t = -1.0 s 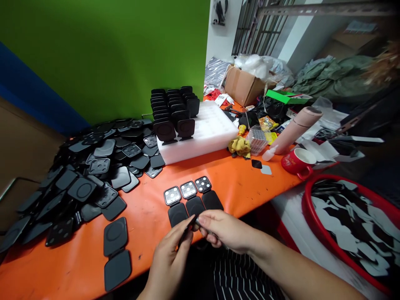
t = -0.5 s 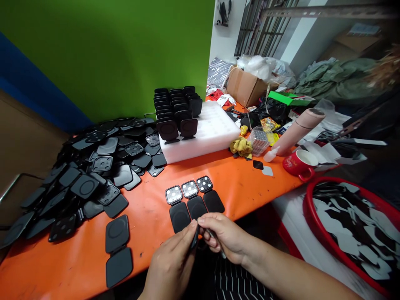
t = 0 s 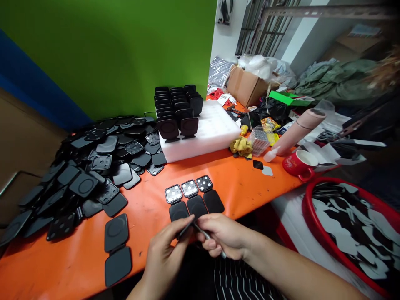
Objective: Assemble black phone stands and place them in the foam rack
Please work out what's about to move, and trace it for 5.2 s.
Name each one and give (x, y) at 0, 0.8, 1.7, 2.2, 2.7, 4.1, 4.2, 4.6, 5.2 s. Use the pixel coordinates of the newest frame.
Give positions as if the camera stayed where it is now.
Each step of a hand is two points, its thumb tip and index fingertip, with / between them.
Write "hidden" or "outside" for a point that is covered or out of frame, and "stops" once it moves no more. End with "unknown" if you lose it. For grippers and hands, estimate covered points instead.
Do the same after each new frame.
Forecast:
black folding phone stand: (186, 228) (216, 197) (222, 189) stops
black folding phone stand: (117, 249) (117, 249) (144, 230) (158, 221) (196, 202) (186, 216) (187, 219) (189, 223) (190, 230)
slim metal hand tool: (209, 239) (229, 197) (252, 180) (218, 190) (226, 199) hidden hidden (195, 229) (200, 222)
left hand: (191, 233)/(194, 221) (209, 202)/(204, 187) unknown
right hand: (197, 224)/(198, 230) (224, 199)/(226, 206) (245, 173)/(243, 184) (222, 191)/(216, 192) (210, 204)/(204, 198) (186, 225)/(192, 230) (187, 225)/(193, 229) (187, 229)/(191, 236) (192, 223)/(199, 236)

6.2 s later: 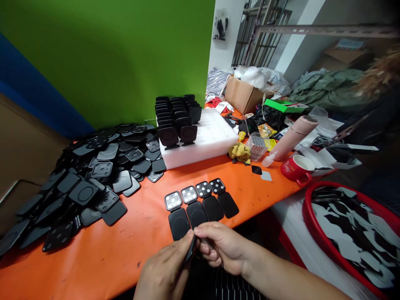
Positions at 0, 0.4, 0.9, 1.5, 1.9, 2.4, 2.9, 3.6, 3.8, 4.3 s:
black folding phone stand: (191, 248) (178, 236) (193, 237) (235, 190) stops
black folding phone stand: (111, 207) (111, 207) (111, 207) (111, 207) (116, 202) (125, 201) (135, 203) (136, 213) (134, 211) (125, 233)
slim metal hand tool: (203, 242) (196, 242) (209, 231) (243, 185) (250, 185) (224, 199) (218, 206) (211, 214) (208, 216) (200, 219)
left hand: (187, 259)/(197, 234) (183, 238)/(186, 231) (196, 239)/(198, 227) (242, 223)/(242, 202) (139, 204)/(129, 202) (128, 199)/(109, 198) (126, 212)/(133, 194) (138, 213)/(139, 201) (145, 212)/(136, 204) (137, 209)/(132, 214)
right hand: (197, 230)/(200, 243) (192, 233)/(190, 242) (208, 225)/(209, 233) (239, 185)/(243, 188) (246, 183)/(243, 183) (222, 200)/(217, 198) (215, 209)/(209, 205) (208, 216)/(202, 213) (205, 219)/(199, 216) (195, 222)/(191, 220)

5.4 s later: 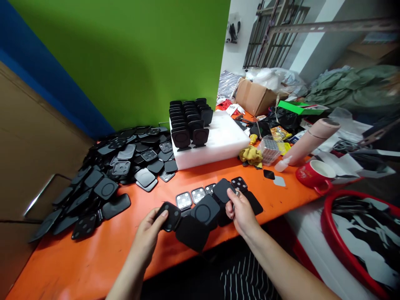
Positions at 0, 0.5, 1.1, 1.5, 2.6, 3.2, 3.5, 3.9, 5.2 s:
black folding phone stand: (215, 203) (214, 207) (195, 221) (200, 223) (201, 220) (201, 225) (203, 227) (205, 238) (196, 236)
black folding phone stand: (179, 225) (180, 230) (164, 225) (160, 227) stops
slim metal hand tool: (237, 193) (238, 199) (218, 223) (226, 222) hidden hidden (209, 232) hidden (203, 226)
left hand: (167, 211)/(169, 210) (167, 205)/(168, 207) (142, 218)/(140, 206) (169, 229)/(169, 212) (202, 242)/(199, 217) (203, 243)/(199, 216) (205, 243)/(201, 217) (208, 255)/(200, 222) (203, 245)/(205, 227)
right hand: (229, 189)/(231, 199) (229, 195)/(231, 205) (208, 216)/(208, 224) (212, 219)/(217, 232) (207, 220)/(206, 226) (202, 232)/(206, 238) (202, 236)/(208, 237) (204, 227)/(205, 236) (205, 228)/(207, 242)

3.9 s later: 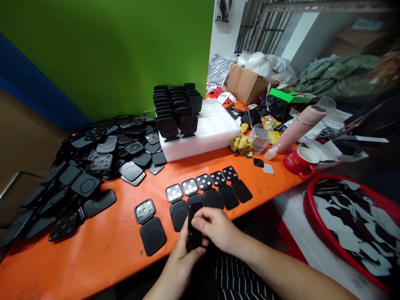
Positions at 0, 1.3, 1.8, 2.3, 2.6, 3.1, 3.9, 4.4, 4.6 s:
black folding phone stand: (194, 229) (185, 228) (191, 220) (185, 219) (183, 223) (181, 228) (177, 229) (180, 228) (181, 228)
slim metal hand tool: hidden (192, 218) (200, 220) (195, 225) (192, 229) (192, 226) (185, 221) (189, 224) (191, 225)
left hand: (198, 245)/(190, 213) (193, 236)/(195, 218) (194, 232)/(191, 206) (190, 227)/(182, 204) (194, 232)/(194, 213) (185, 232)/(189, 216) (181, 227)/(186, 218) (185, 236)/(186, 214) (188, 240)/(183, 215)
right hand: (194, 219)/(194, 228) (194, 220)/(196, 233) (192, 228)/(199, 228) (182, 232)/(189, 230) (182, 228)/(186, 236) (190, 220)/(194, 233) (187, 219)/(186, 229) (190, 225)/(190, 230) (183, 241)/(188, 232)

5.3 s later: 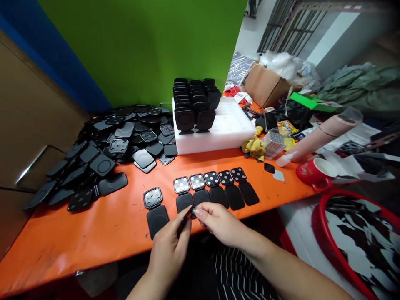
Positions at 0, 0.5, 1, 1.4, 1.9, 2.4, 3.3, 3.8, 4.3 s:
black folding phone stand: (185, 222) (198, 226) (195, 220) (206, 220) (256, 182) stops
black folding phone stand: (156, 209) (156, 209) (156, 209) (156, 209) (156, 209) (156, 209) (159, 207) (185, 212) (190, 213)
slim metal hand tool: (196, 212) (207, 220) (209, 227) (222, 223) (265, 182) (261, 178) (207, 198) (192, 206) (197, 215)
left hand: (190, 225)/(193, 208) (195, 233)/(201, 212) (196, 225)/(202, 211) (204, 223)/(208, 209) (241, 213)/(244, 200) (259, 222)/(259, 199) (166, 204)/(147, 193) (189, 221)/(189, 204) (192, 228)/(195, 207)
right hand: (196, 211)/(199, 223) (203, 210)/(206, 220) (202, 214)/(202, 222) (214, 200)/(214, 212) (258, 184)/(256, 189) (260, 177)/(260, 177) (210, 199)/(203, 198) (194, 207)/(191, 209) (188, 220)/(192, 220)

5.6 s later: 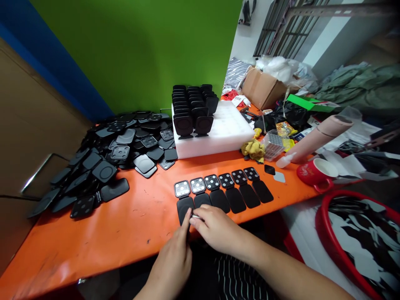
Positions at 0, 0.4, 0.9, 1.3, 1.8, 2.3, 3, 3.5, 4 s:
black folding phone stand: (189, 227) (186, 230) (184, 223) (188, 239) (168, 228) (180, 244) (167, 203) stops
black folding phone stand: hidden hidden (144, 166) (144, 166) (144, 166) (144, 166) (144, 166) (143, 162) (130, 183)
slim metal hand tool: (196, 217) (198, 220) (193, 217) (199, 236) (193, 237) (200, 246) (202, 221) (204, 230) (203, 212)
left hand: (184, 243)/(187, 212) (188, 235)/(189, 217) (181, 232)/(187, 217) (179, 250)/(192, 227) (175, 226)/(177, 226) (180, 256)/(190, 238) (167, 192)/(162, 180) (154, 161)/(135, 154) (139, 182)/(131, 178)
right hand: (193, 218)/(195, 226) (190, 219)/(192, 228) (192, 216)/(198, 230) (193, 227)/(198, 239) (188, 221)/(182, 234) (192, 229)/(189, 241) (202, 210)/(196, 224) (201, 213)/(195, 226) (206, 210)/(199, 217)

